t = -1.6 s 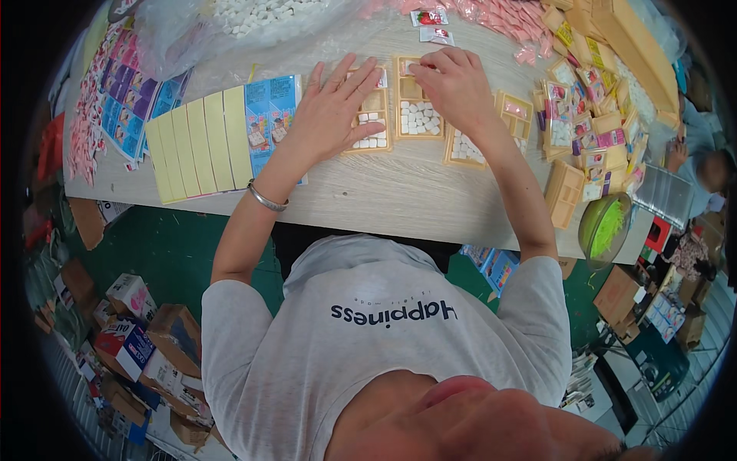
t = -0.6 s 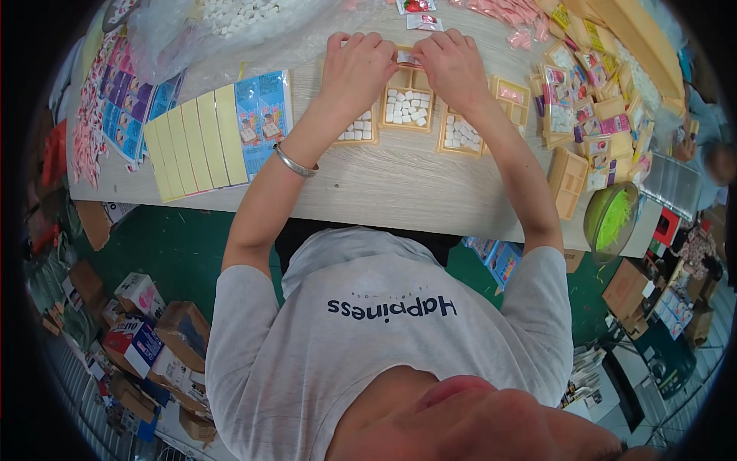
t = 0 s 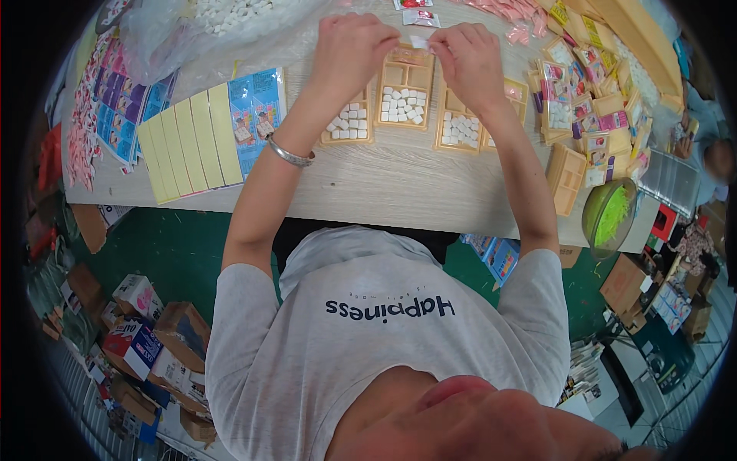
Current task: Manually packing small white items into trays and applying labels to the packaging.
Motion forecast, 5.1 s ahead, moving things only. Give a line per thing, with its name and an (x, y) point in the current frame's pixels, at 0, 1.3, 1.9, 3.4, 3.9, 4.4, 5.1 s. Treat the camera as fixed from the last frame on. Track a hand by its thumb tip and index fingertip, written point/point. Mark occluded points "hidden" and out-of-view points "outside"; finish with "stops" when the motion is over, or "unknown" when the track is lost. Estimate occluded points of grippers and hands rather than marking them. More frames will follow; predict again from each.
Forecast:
small strawberry sachet: (413, 2) (475, 50) (508, 91) (501, 104) stops
left hand: (397, 45)/(389, 43) (469, 47)/(456, 38) (495, 120)/(494, 75) (409, 91)/(401, 40) (433, 96)/(416, 41) (244, 111)/(224, 81) (217, 82)/(207, 73)
right hand: (435, 41)/(438, 39) (507, 90)/(510, 78) (518, 106)/(519, 92) (507, 148)/(509, 155) (505, 144)/(510, 154) (359, 130)/(357, 112) (512, 137)/(534, 125)

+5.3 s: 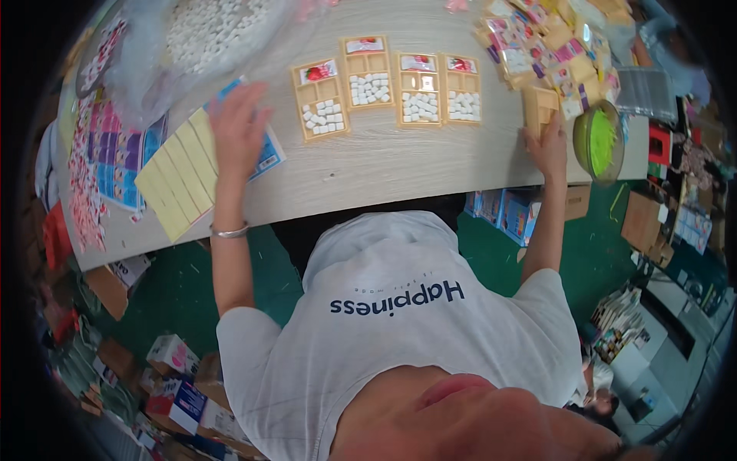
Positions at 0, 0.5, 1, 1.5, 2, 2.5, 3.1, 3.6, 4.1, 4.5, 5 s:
stack of clear plastic lids: outside outside outside outside outside outside (504, 23) (511, 163) (501, 120) (514, 128) (521, 125)
stack of empty beige trays: (541, 113) (546, 102) (546, 102) (546, 102) (546, 102) (546, 102) (546, 102) (546, 102) (546, 102) (543, 112) (579, 123)
left hand: (267, 113)/(254, 87) (335, 124)/(299, 83) (362, 171)/(333, 135) outside outside outside (530, 23)/outside (462, 133)/(467, 89) (452, 121)/(456, 84) (507, 170)/(521, 125) (507, 172)/(523, 138)
right hand: (530, 125)/(557, 111) (491, 30)/(508, 10) outside outside outside outside (520, 40)/(514, 9) (522, 169)/(513, 155) (515, 126)/(506, 130) (542, 126)/(565, 121) (586, 145)/(576, 121)

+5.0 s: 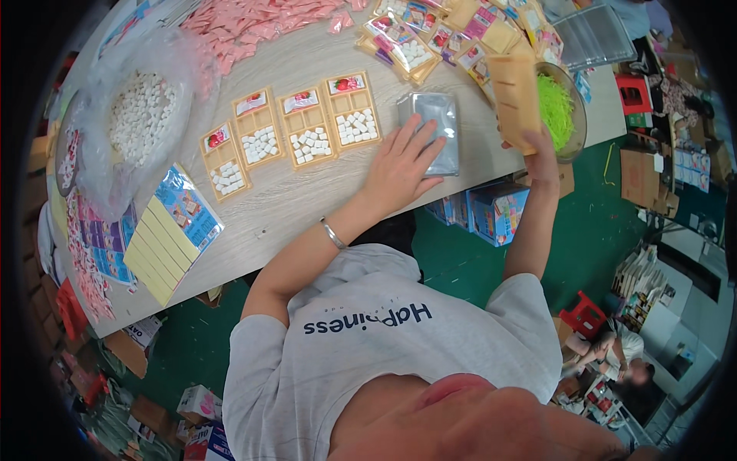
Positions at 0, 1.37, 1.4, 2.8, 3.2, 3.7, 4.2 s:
blue label strip: (196, 202) (196, 202) (196, 202) (426, 205) (465, 200) (448, 121) (445, 125)
left hand: (438, 181)/(443, 140) (166, 200)/(152, 199) (166, 200)/(154, 199) (395, 230)/(391, 194) (454, 207)/(443, 199) (431, 119)/(418, 121) (433, 123)/(412, 125)
right hand: (522, 124)/(510, 99) (194, 189)/(178, 184) (186, 190)/(170, 186) (453, 218)/(465, 200) (507, 208)/(518, 192) (476, 115)/(484, 110) (475, 117)/(484, 111)

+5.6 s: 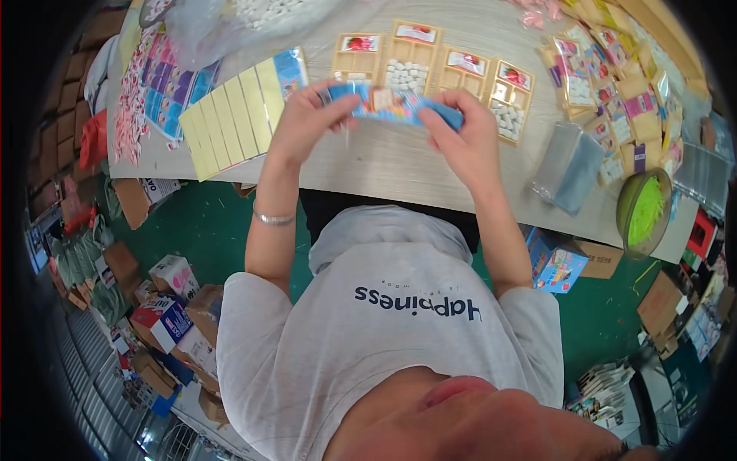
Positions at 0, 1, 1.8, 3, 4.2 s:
beige tray of white candies: (356, 67) (367, 187) (370, 210) (373, 249) hidden
blue label strip: (389, 105) (367, 183) (363, 205) (369, 254) hidden
clear plastic lid: (386, 113) (365, 188) (362, 212) hidden hidden
left hand: (361, 101)/(360, 98) (356, 196)/(341, 193) (349, 206)/(359, 183) (347, 255)/(350, 257) (285, 66)/(283, 63)
right hand: (424, 113)/(433, 106) (385, 178)/(397, 170) (369, 174)/(362, 163) (380, 262)/(375, 256) (321, 73)/(303, 64)

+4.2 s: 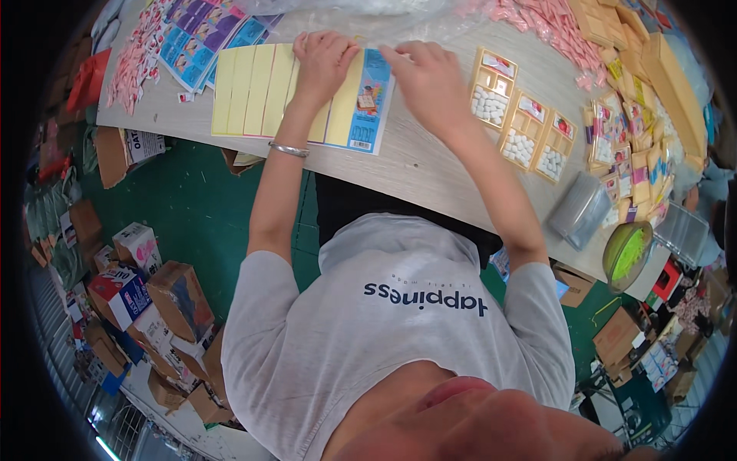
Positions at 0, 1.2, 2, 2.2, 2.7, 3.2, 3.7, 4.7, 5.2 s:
small white and red sachet: (499, 65) (499, 65) (499, 65) (499, 65) (499, 65) (499, 65) (499, 65) (499, 65) (396, 168)
yellow backing sheet with blue labels: (299, 96) (292, 102) (273, 80) stops
beige tray of white candies: (492, 90) (492, 90) (492, 90) (492, 90) (492, 90) (492, 90) (492, 90) (478, 98) (399, 194)
blue label strip: (370, 99) (361, 105) (526, 290) (561, 269) (600, 219) (597, 212) (607, 226) (489, 86) (399, 189)
clear plastic lid: hidden hidden hidden hidden (585, 213) (581, 210) (594, 220) (480, 97) (399, 195)
left hand: (354, 48)/(352, 43) (358, 48)/(352, 48) (440, 81)/(443, 33) (545, 270)/(543, 250) (586, 201)/(574, 193) (585, 196)/(570, 184) (590, 213)/(586, 199) (466, 88)/(448, 86) (388, 198)/(385, 192)
right hand: (407, 70)/(395, 54) (383, 72)/(371, 57) (539, 297)/(554, 290) (574, 281)/(591, 280) (604, 221)/(607, 222) (598, 214)/(603, 215) (607, 236)/(615, 239) (496, 97)/(515, 83) (422, 185)/(436, 163)

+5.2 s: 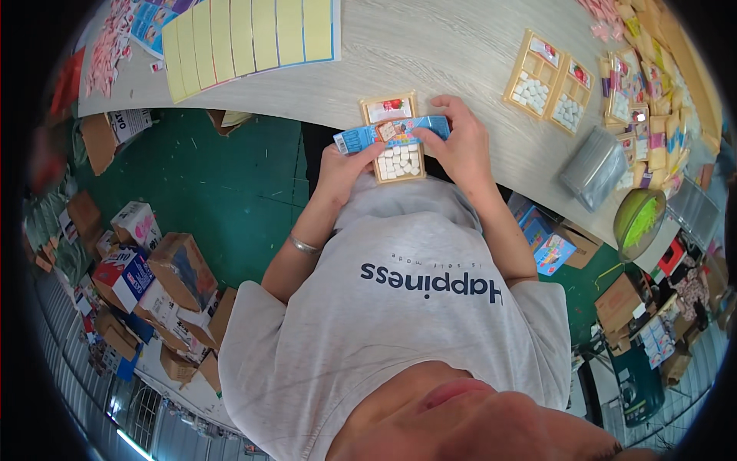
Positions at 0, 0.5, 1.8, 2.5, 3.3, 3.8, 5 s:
small white and red sachet: (389, 109) (412, 122) hidden hidden hidden hidden hidden
yellow backing sheet with blue labels: (248, 37) (248, 37) (248, 37) (250, 126) (249, 111) hidden (192, 123)
beige tray of white candies: (394, 139) (420, 161) (597, 154) hidden hidden hidden hidden
blue label strip: (393, 133) (410, 153) hidden hidden hidden hidden hidden
clear plastic lid: (394, 141) (416, 159) hidden hidden hidden hidden hidden
multicolored label sheet: (152, 21) (152, 21) (152, 21) (152, 21) (152, 21) (152, 21) (152, 4)
left hand: (382, 144)/(379, 138) (398, 159)/(409, 130) (392, 103)/(367, 53) (222, 182)/(218, 174) (230, 120)/(231, 125) (271, 70)/(265, 71) (153, 116)/(157, 107)
right hand: (420, 129)/(436, 104) (438, 141)/(430, 117) (596, 171)/(602, 150) (301, 74)/(278, 18) (422, 110)/(417, 74) (428, 101)/(418, 73) (185, 12)/(183, 6)

